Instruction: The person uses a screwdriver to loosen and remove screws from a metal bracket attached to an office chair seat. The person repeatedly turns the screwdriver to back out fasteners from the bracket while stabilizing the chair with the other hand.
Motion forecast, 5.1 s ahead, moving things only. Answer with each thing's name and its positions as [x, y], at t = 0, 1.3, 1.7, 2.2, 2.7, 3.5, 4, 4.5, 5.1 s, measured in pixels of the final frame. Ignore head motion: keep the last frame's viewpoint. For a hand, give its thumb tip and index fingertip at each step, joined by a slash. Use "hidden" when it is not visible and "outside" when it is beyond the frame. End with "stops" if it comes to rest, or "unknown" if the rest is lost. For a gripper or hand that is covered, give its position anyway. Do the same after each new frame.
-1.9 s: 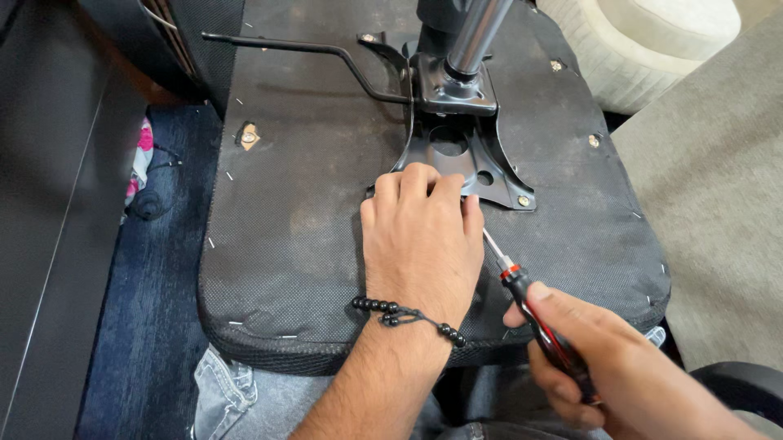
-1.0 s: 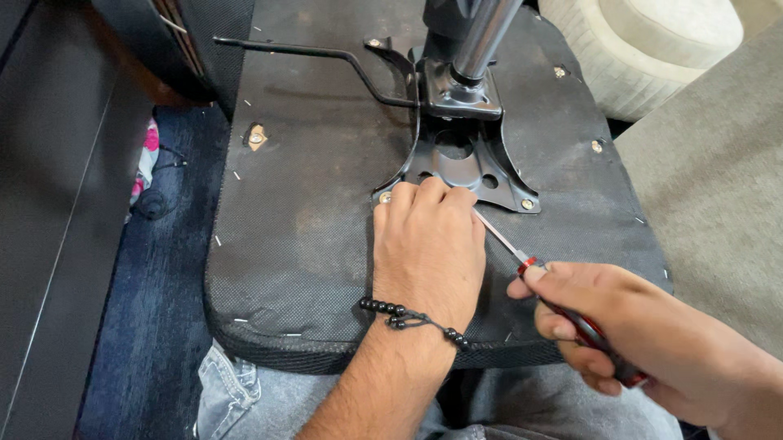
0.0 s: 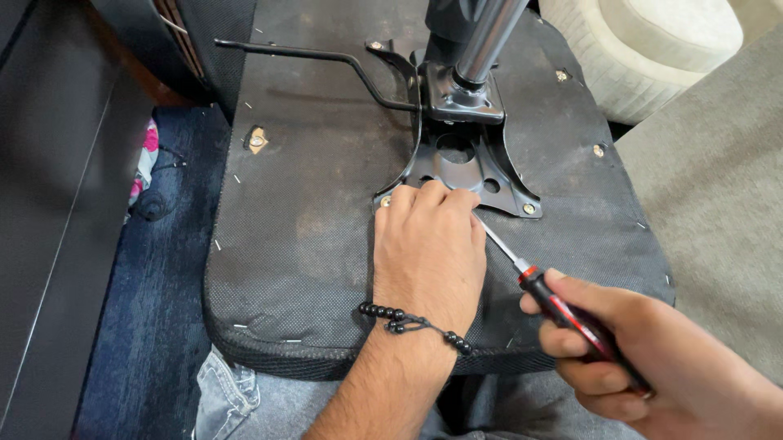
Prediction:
red and black screwdriver: [551, 301] [567, 255] [589, 283] [594, 210] [560, 219] [707, 190] [521, 220] [551, 201] [675, 180]
black office chair seat with metal bracket: [448, 155] [448, 155] [448, 155] [448, 155] [448, 155] [448, 155] [448, 155] [445, 177] [463, 164]
left hand: [474, 214]/[472, 200] [474, 212]/[475, 197] [478, 202]/[459, 202] [467, 192]/[459, 197] [438, 179]/[405, 145] [486, 268]/[415, 193] [455, 315]/[384, 238] [319, 181]/[249, 202] [405, 247]/[301, 191]
right hand: [547, 274]/[523, 311] [590, 250]/[587, 252] [588, 267]/[547, 293] [625, 253]/[624, 210] [590, 271]/[585, 214] outside/[768, 185] [616, 207]/[556, 188] [641, 208]/[589, 207] [760, 172]/[699, 184]

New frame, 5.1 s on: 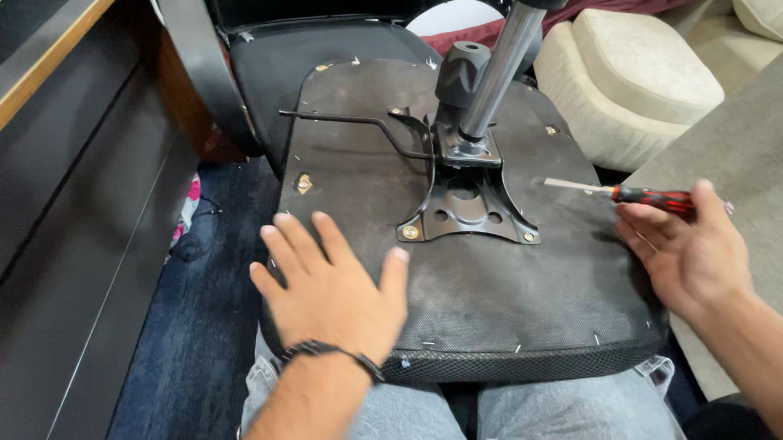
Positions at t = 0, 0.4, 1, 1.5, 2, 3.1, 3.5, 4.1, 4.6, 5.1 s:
red and black screwdriver: [636, 196] [565, 191] [576, 204] [613, 243] [574, 210] [550, 197] [549, 203] [600, 166] [527, 171] [567, 244]
black office chair seat with metal bracket: [458, 194] [441, 193] [428, 181] [425, 216] [447, 223] [432, 230] [445, 213] [457, 214] [440, 215] [440, 215]
left hand: [395, 253]/[311, 208] [495, 262]/[407, 199] [451, 245]/[395, 191] [419, 265]/[366, 205] [506, 283]/[420, 222] [436, 269]/[423, 207] [405, 245]/[414, 182] [365, 195]/[385, 200] [404, 254]/[376, 204] [418, 234]/[419, 220]
right hand: [706, 184]/[657, 198] [589, 151]/[580, 179] [615, 168]/[589, 196] [682, 193]/[659, 214] [529, 183]/[521, 167] [496, 211]/[524, 182] [500, 211]/[531, 222] [590, 88]/[565, 107] [625, 80]/[588, 145] [622, 234]/[607, 237]

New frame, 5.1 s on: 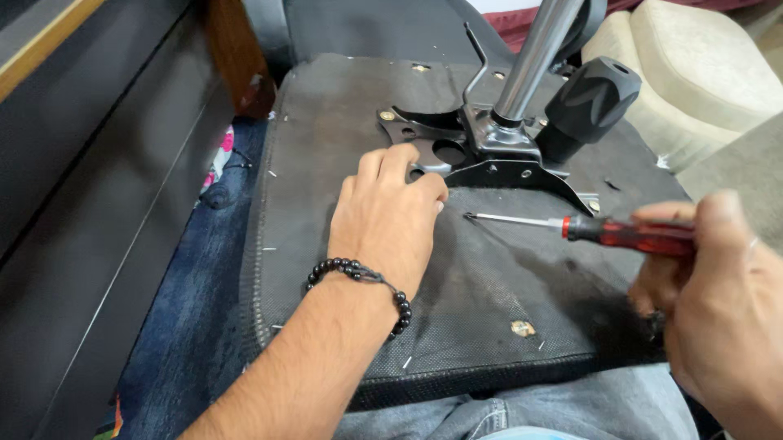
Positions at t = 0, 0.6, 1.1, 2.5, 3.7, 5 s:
red and black screwdriver: [599, 231] [557, 274] [588, 269] [571, 257] [562, 269] [544, 267]
small metal screw: hidden [446, 193] [467, 195] [454, 198] [454, 198] [440, 191]
left hand: [440, 206]/[442, 193] [450, 200]/[455, 167] [478, 209]/[468, 179] [442, 196]/[454, 190] [436, 199]/[448, 187] [440, 191]/[441, 168]
right hand: [663, 223]/[645, 227] [583, 310]/[580, 286] [624, 313]/[617, 293] [628, 273]/[606, 288] [610, 294]/[593, 281] [575, 296]/[569, 280]

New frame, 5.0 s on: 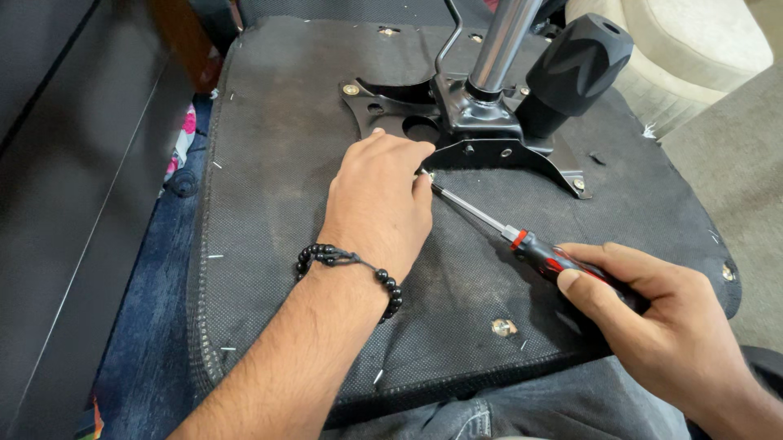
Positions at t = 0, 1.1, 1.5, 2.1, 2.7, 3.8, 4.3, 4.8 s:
red and black screwdriver: [540, 254] [534, 256] [539, 260] [533, 257] [537, 260] [529, 273] [527, 272] [544, 264]
left hand: [426, 178]/[427, 151] [429, 175]/[426, 155] [425, 171]/[428, 153] [444, 188]/[444, 151] [537, 291]/[526, 244] [508, 270]/[516, 230] [511, 273]/[522, 228] [510, 262]/[519, 222]
right hand: [573, 286]/[567, 268] [566, 276]/[566, 273] [564, 248]/[557, 281] [557, 243]/[545, 293] [558, 253]/[550, 289] [543, 269]/[537, 316] [546, 281]/[552, 293] [567, 277]/[561, 283]

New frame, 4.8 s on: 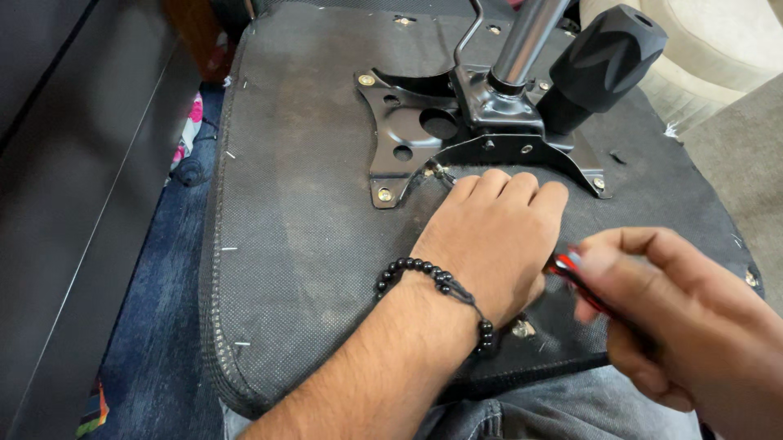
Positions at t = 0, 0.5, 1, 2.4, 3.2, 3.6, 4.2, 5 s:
red and black screwdriver: [563, 263] [570, 245] [556, 255] [560, 261] [541, 261] [571, 273] [542, 261] [541, 260]
left hand: [529, 259]/[542, 219] [530, 243]/[533, 216] [519, 252]/[527, 217] [523, 219]/[516, 199] [478, 215]/[470, 179] [468, 194]/[430, 170] [437, 200]/[435, 193] [453, 192]/[442, 190]
right hand: [588, 278]/[579, 283] [608, 236]/[584, 282] [591, 268]/[595, 286] [594, 249]/[544, 273] [583, 255]/[544, 289] [612, 276]/[582, 301] [572, 274]/[568, 304] [547, 293]/[568, 283]

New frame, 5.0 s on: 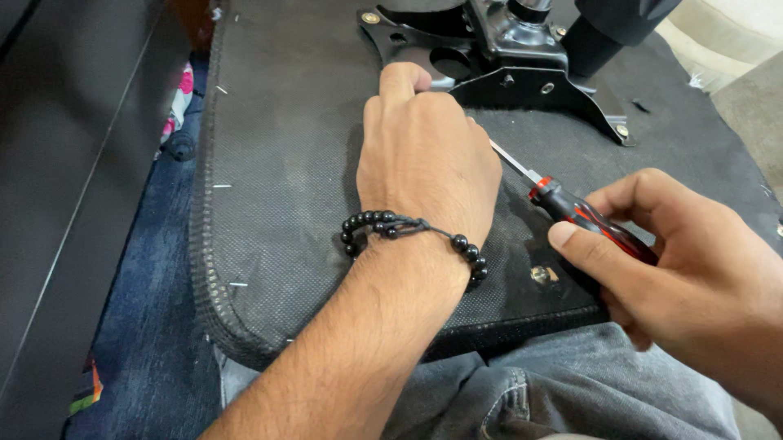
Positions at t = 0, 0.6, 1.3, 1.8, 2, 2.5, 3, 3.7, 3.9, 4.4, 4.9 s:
red and black screwdriver: [563, 207] [563, 204] [593, 200] [571, 216] [570, 223] [582, 200] [597, 194] [582, 190] [576, 211] [592, 192] [592, 196]
left hand: [468, 125]/[455, 127] [494, 118]/[465, 118] [577, 143]/[518, 173] [577, 164]/[529, 196] [575, 141]/[520, 180] [527, 116]/[489, 112] [519, 128]/[521, 174] [510, 111]/[500, 157] [518, 125]/[495, 139] [517, 112]/[500, 147] [517, 121]/[499, 137]
right hand: [571, 240]/[592, 231] [592, 214]/[577, 252] [621, 171]/[587, 201] [586, 237]/[611, 216] [614, 221]/[598, 265] [623, 203]/[588, 244] [630, 170]/[581, 233] [631, 184]/[571, 231] [603, 192]/[574, 227] [646, 165]/[589, 227] [614, 233]/[647, 228]

